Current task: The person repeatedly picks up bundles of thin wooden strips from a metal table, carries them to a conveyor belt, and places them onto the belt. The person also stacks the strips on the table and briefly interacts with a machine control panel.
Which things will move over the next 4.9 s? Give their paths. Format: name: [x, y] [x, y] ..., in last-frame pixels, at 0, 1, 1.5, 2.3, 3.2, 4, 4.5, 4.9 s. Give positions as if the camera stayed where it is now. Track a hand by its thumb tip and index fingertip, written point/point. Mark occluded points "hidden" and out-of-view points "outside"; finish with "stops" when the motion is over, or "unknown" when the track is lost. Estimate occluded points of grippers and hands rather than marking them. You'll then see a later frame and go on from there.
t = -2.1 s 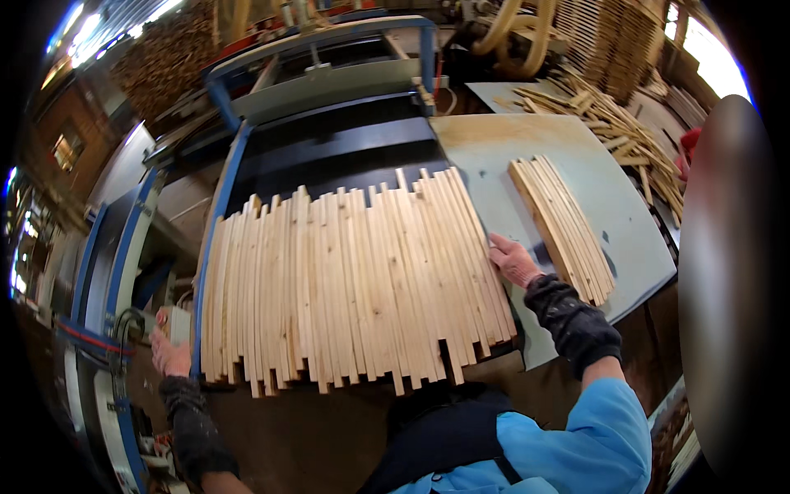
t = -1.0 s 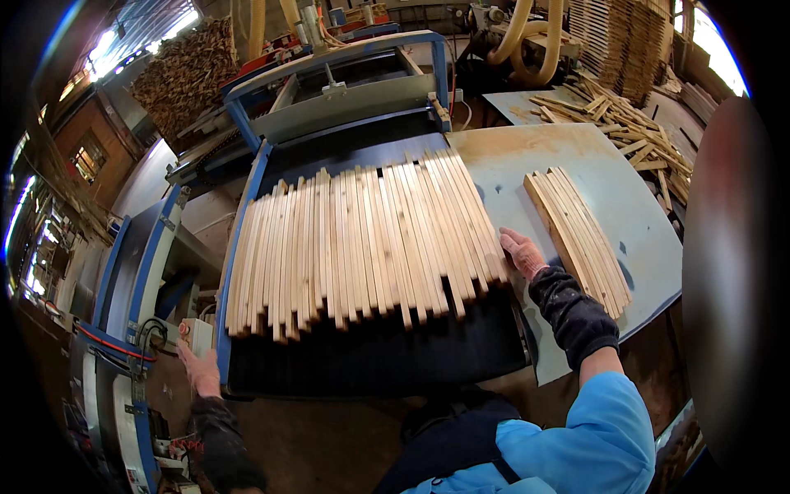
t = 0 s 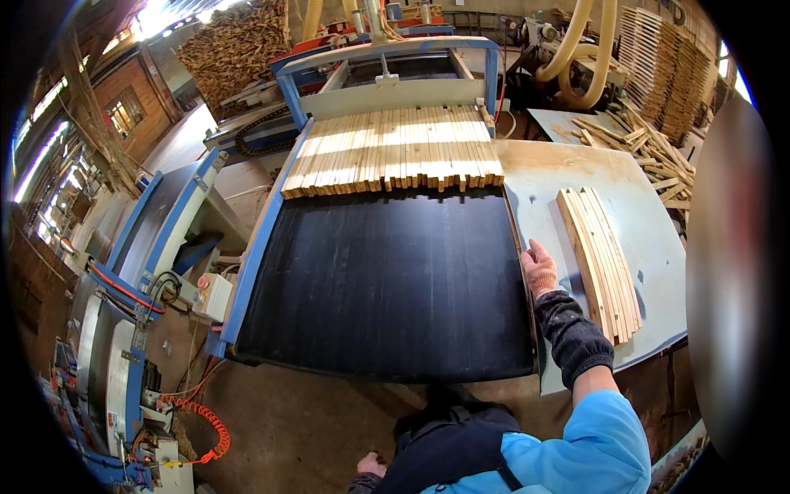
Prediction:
small bundle of wooden strips: [600, 261] [600, 261] [600, 261] [600, 261] [600, 261] [581, 269] [483, 280] [346, 284]
left hand: [385, 460]/[380, 456] [388, 456]/[385, 446] [383, 452]/[385, 452] [385, 456]/[384, 457] [373, 433]/[373, 433] [470, 355]/[473, 343] [465, 332]/[450, 305] [328, 353]/[319, 342]
right hand: [524, 253]/[531, 241] [523, 263]/[532, 249] [523, 266]/[530, 252] [522, 266]/[531, 252] [532, 253]/[542, 236] [606, 255]/[611, 268] [493, 286]/[509, 285] [358, 293]/[378, 282]

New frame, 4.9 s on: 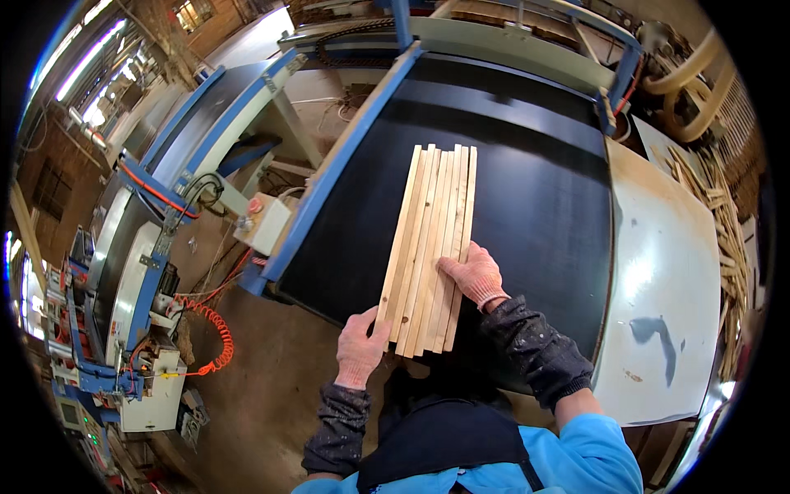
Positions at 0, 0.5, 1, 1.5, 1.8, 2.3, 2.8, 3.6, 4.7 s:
small bundle of wooden strips: [430, 247] [367, 236] [367, 236] [360, 225] [359, 228] [361, 230] [341, 218] [341, 218] hidden
single wooden strip: hidden hidden hidden [328, 229] [362, 224] [395, 244] [377, 242] [434, 299] [600, 420]
left hand: [387, 323]/[379, 305] [328, 319]/[331, 304] [329, 314]/[331, 305] [288, 295]/[303, 286] [314, 305]/[318, 289] [321, 317]/[315, 302] [288, 324]/[289, 308] [428, 325]/[439, 307] [470, 415]/[477, 405]
right hand: [440, 261]/[461, 252] [385, 243]/[404, 236] [384, 258]/[411, 235] [296, 265]/[338, 246] [332, 290]/[366, 255] [373, 297]/[401, 265] [351, 285]/[381, 261] [448, 353]/[426, 352] [517, 464]/[547, 446]

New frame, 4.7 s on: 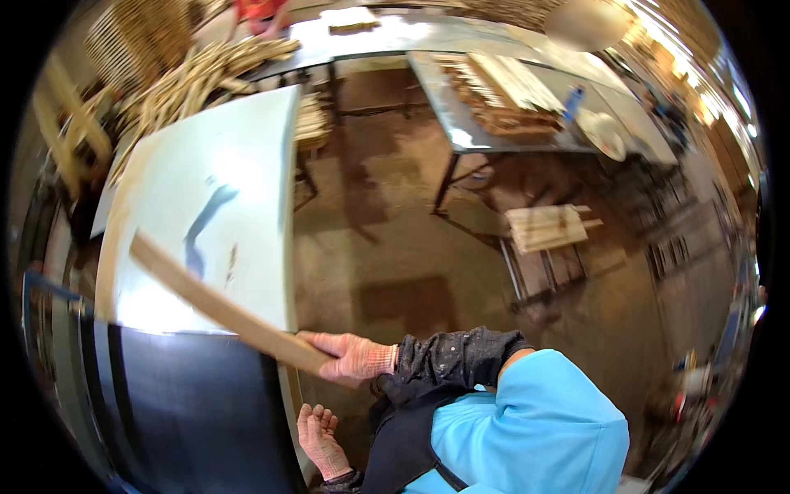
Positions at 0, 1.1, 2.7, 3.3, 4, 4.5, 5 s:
single wooden strip: [235, 319] [560, 269] [557, 249] stops
left hand: [311, 417]/[308, 407] [373, 369]/[371, 373] [392, 331]/[385, 336] [413, 311]/[412, 313] [404, 325]/[403, 330] [383, 252]/[384, 258] [405, 226]/[404, 232]
right hand: [321, 372]/[300, 340] [522, 291]/[523, 298] [519, 273]/[517, 278] [519, 276]/[521, 273] [490, 268]/[492, 268] [465, 247]/[468, 249] [473, 275]/[471, 278]

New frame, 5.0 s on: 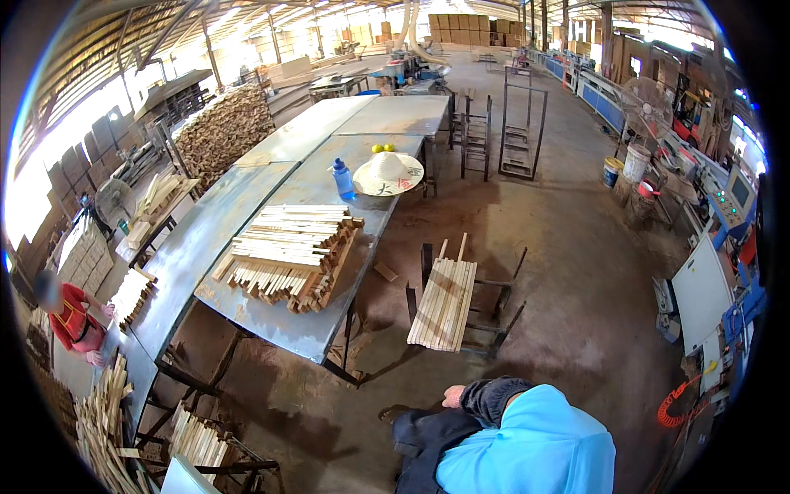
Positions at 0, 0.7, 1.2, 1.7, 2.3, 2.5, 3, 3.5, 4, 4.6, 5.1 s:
left hand: [369, 450]/[373, 452] [363, 456]/[365, 460] [365, 490]/[369, 492] [406, 486]/[416, 483] outside outside [390, 490]/[402, 483] [378, 475]/[391, 467] [381, 474]/[393, 467] [384, 476]/[393, 472] [385, 479]/[395, 473]
right hand: [447, 406]/[448, 406] [421, 406]/[426, 402] [398, 388]/[401, 388] [359, 389]/[358, 386] [325, 405]/[320, 403] [322, 406]/[319, 404] [311, 408]/[307, 406] [297, 398]/[299, 397] [299, 402]/[299, 401] [314, 397]/[312, 396] [321, 394]/[321, 394]

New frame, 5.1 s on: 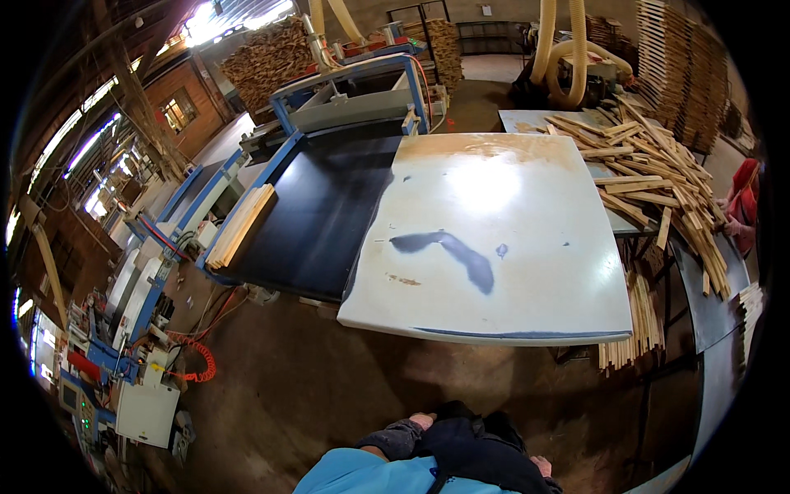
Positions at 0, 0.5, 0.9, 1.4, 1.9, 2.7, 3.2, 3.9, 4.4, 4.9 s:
left hand: [437, 415]/[432, 418] [439, 413]/[435, 411] [440, 395]/[435, 390] [467, 382]/[463, 378] [497, 390]/[498, 382] [592, 371]/[588, 372] [607, 362]/[602, 363] [669, 355]/[666, 356] [716, 340]/[713, 342] [728, 324]/[723, 314]
right hand: [525, 466]/[526, 464] [523, 456]/[526, 455] [518, 440]/[518, 441] [526, 457]/[528, 457] [547, 456]/[546, 456] [600, 455]/[597, 455] [633, 434]/[628, 435] [709, 402]/[709, 408] [728, 377]/[728, 382] [732, 369]/[732, 373]

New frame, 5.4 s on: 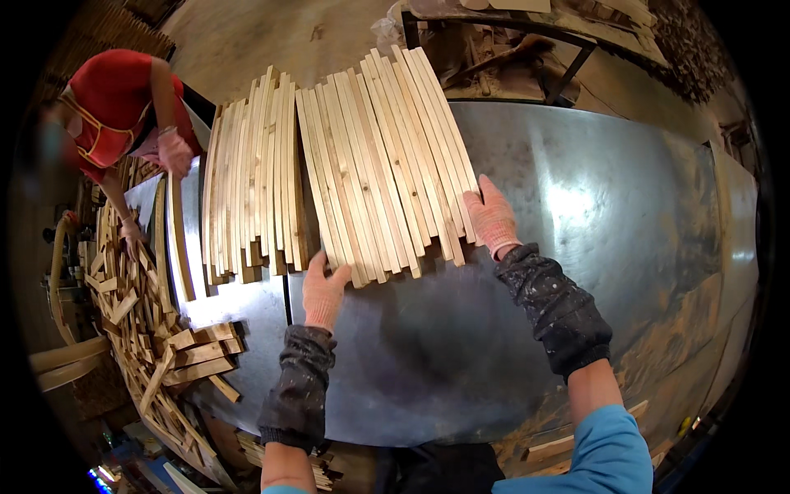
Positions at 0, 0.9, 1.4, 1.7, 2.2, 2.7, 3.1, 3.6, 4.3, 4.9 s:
large bundle of wooden strips: [385, 167] [436, 337] [439, 340] [440, 365] [331, 464] outside outside outside outside outside
left hand: [348, 267]/[329, 253] [382, 396]/[367, 380] [396, 365]/[373, 343] [398, 385]/[385, 363] [323, 489]/[304, 464] outside outside outside outside outside
right hand: [467, 193]/[482, 178] [521, 357]/[534, 336] [502, 328]/[515, 307] [497, 347]/[508, 327] [394, 442]/[398, 410] outside outside outside outside outside

